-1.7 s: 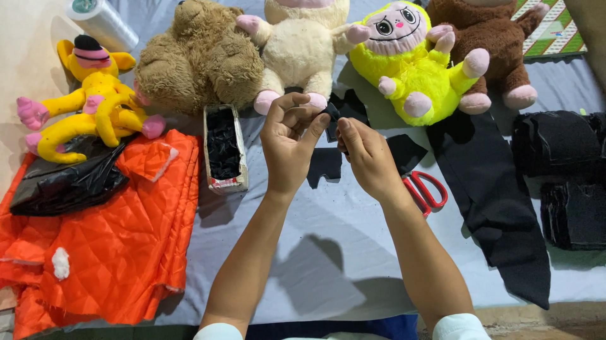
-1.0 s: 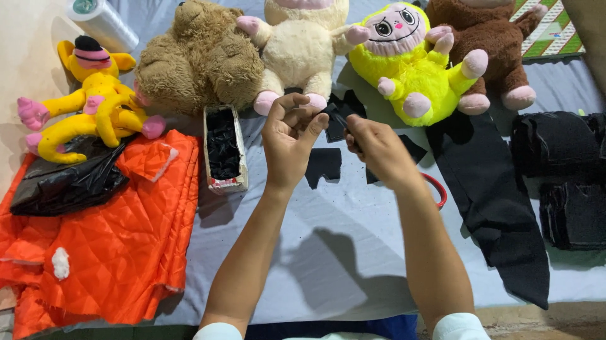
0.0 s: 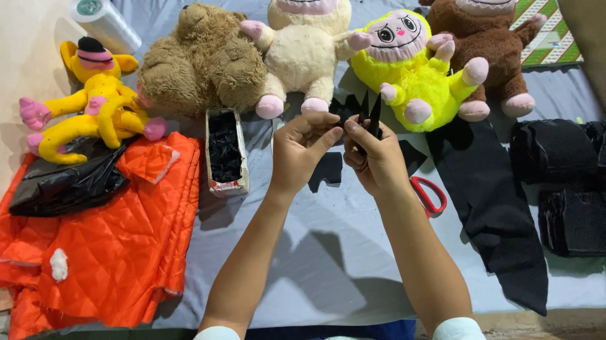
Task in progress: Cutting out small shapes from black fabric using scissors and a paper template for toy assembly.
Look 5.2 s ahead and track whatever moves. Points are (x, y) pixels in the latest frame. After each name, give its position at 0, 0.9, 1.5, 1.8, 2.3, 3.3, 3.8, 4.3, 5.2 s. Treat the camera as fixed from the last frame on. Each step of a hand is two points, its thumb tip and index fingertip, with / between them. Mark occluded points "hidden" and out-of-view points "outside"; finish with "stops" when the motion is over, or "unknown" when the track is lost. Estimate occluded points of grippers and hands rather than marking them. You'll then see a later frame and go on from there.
black thread snips: (370, 121) (340, 140) (345, 144) (347, 140) (369, 123) (369, 121) (342, 141) stops
small black fabric scrap: (343, 121) (324, 112) (336, 125) (333, 119) (343, 130) (342, 123) (323, 120) (328, 123) (325, 126)
left hand: (340, 129)/(338, 116) (323, 120)/(326, 115) (330, 127)/(336, 121) (327, 123)/(333, 117) (336, 132)/(342, 120) (336, 130)/(336, 119) (325, 124)/(315, 116) (328, 127)/(315, 116) (325, 132)/(319, 106)
right hand: (348, 125)/(346, 127) (351, 126)/(328, 148) (351, 125)/(339, 151) (354, 122)/(338, 147) (346, 133)/(346, 133) (351, 122)/(345, 125) (351, 124)/(331, 150) (345, 126)/(335, 155) (345, 125)/(340, 158)

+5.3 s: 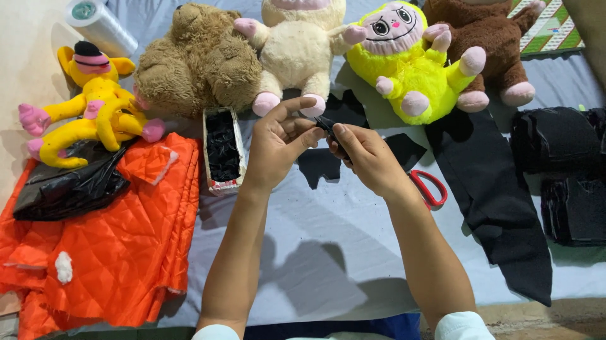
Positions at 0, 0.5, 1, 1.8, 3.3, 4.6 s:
black thread snips: (332, 135) (344, 141) (378, 123) (391, 108) (379, 121) (375, 121)
black vest-shaped fabric cutout: (319, 165) (319, 165) (319, 165) (319, 165) (319, 165) (343, 149)
left hand: (323, 132)/(315, 100) (313, 126)/(310, 102) (234, 143)/(239, 139) (298, 137)/(299, 134) (214, 159)/(218, 161) (301, 116)/(337, 122)
right hand: (337, 121)/(333, 154) (345, 120)/(339, 150) (383, 101)/(365, 125) (370, 106)/(377, 98) (355, 123)/(360, 116) (357, 136)/(359, 126)

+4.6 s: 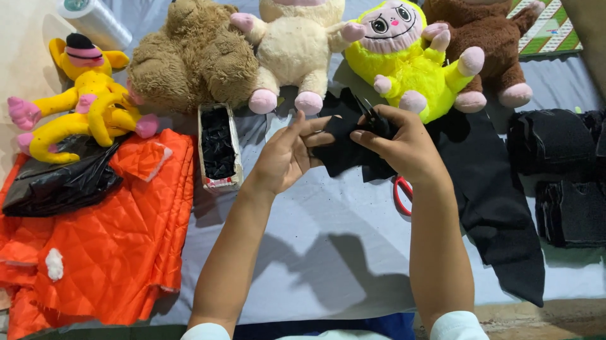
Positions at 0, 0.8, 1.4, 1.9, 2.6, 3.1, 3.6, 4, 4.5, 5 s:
black thread snips: (374, 119) (374, 118) (376, 121) (381, 119) (360, 124) (360, 132) (390, 108) (385, 108) (380, 113) (360, 120)
black vest-shaped fabric cutout: (341, 147) (346, 117) (318, 147) (327, 147) (321, 141) (328, 164) (332, 140) (330, 139) (329, 138) (324, 148)
left hand: (299, 113)/(335, 119) (329, 128)/(341, 118) (298, 115)/(317, 86) (289, 117)/(312, 102) (332, 144)/(321, 114) (330, 153)/(316, 92) (272, 112)/(297, 87) (282, 120)/(298, 87) (300, 135)/(299, 90) (314, 139)/(301, 87)
right hand: (355, 134)/(357, 125) (357, 120)/(358, 111) (353, 132)/(349, 125) (359, 138)/(360, 133) (336, 143)/(343, 142) (336, 149)/(336, 143) (365, 127)/(365, 117) (363, 127)/(360, 117) (357, 130)/(355, 122) (339, 139)/(340, 132)

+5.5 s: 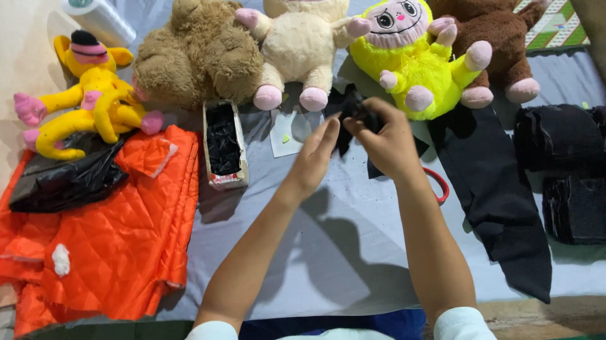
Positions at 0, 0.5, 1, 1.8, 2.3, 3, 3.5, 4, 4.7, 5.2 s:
black thread snips: (365, 115) (377, 111) (391, 101) (380, 107) (381, 118) (370, 102) (349, 94) (365, 108) (406, 135) (406, 135)
black vest-shaped fabric cutout: (347, 127) (337, 131) (383, 101) (341, 127) (335, 129) (359, 125) (344, 108) (347, 114) stops
black trapezoid fabric piece: (378, 166) (378, 166) (378, 166) (378, 166) (378, 166) (378, 166) (378, 166) (378, 166) (374, 168) (342, 166)
left hand: (333, 122)/(344, 115) (332, 115)/(343, 111) (321, 118)/(335, 108) (326, 115)/(340, 112) (308, 114)/(320, 110) (290, 103)/(308, 110) (287, 101)/(302, 107) (316, 122)/(321, 119) (359, 173)/(357, 135) (334, 174)/(341, 160)
right hand: (346, 118)/(349, 114) (351, 109)/(353, 117) (378, 105)/(376, 98) (356, 119)/(356, 114) (357, 117)/(357, 124) (352, 111)/(360, 113) (337, 106)/(351, 88) (366, 122)/(376, 112) (385, 158)/(383, 164) (367, 130)/(360, 131)

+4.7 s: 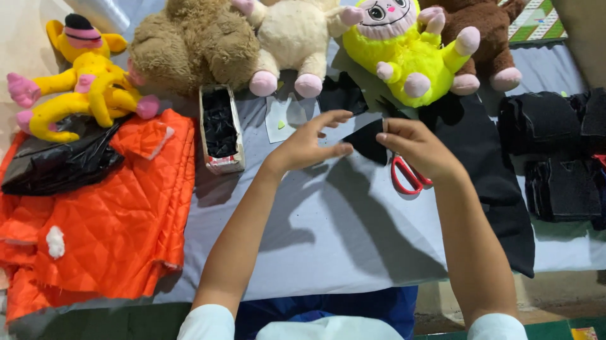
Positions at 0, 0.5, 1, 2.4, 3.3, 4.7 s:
black trapezoid fabric piece: (369, 142) (338, 142) (342, 182) (330, 174) stops
white paper template: (287, 118) (287, 118) (287, 118) (287, 118) (287, 118) (296, 108)
left hand: (355, 148)/(352, 114) (330, 153)/(337, 141) (327, 179)/(329, 176) (284, 134)/(284, 132) (282, 132)/(283, 129) (276, 118)/(273, 116)
right hand: (379, 137)/(377, 143) (362, 112)/(354, 113) (331, 153)/(328, 149) (338, 133)/(342, 133) (338, 134)/(343, 135) (357, 122)/(358, 119)

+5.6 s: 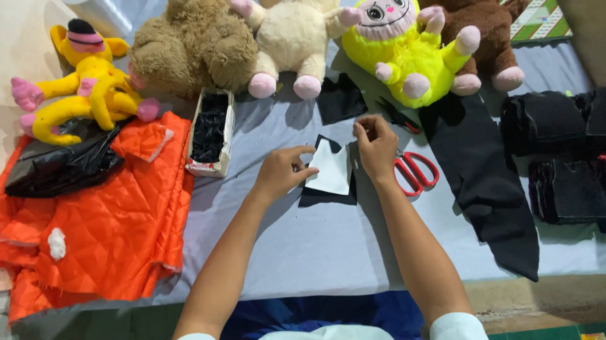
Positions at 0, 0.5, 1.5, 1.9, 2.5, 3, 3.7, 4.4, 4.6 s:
left hand: (317, 169)/(315, 150) (325, 189)/(323, 163) (327, 196)/(315, 175) (306, 158)/(305, 153) (318, 181)/(313, 159) (317, 180)/(314, 159) (306, 180)/(292, 178) (306, 185)/(298, 183) (325, 156)/(325, 148)
right hand: (356, 125)/(357, 122) (355, 123)/(355, 121) (355, 123)/(354, 121) (357, 125)/(355, 118) (368, 125)/(364, 124) (345, 162)/(339, 151) (333, 178)/(329, 155) stops

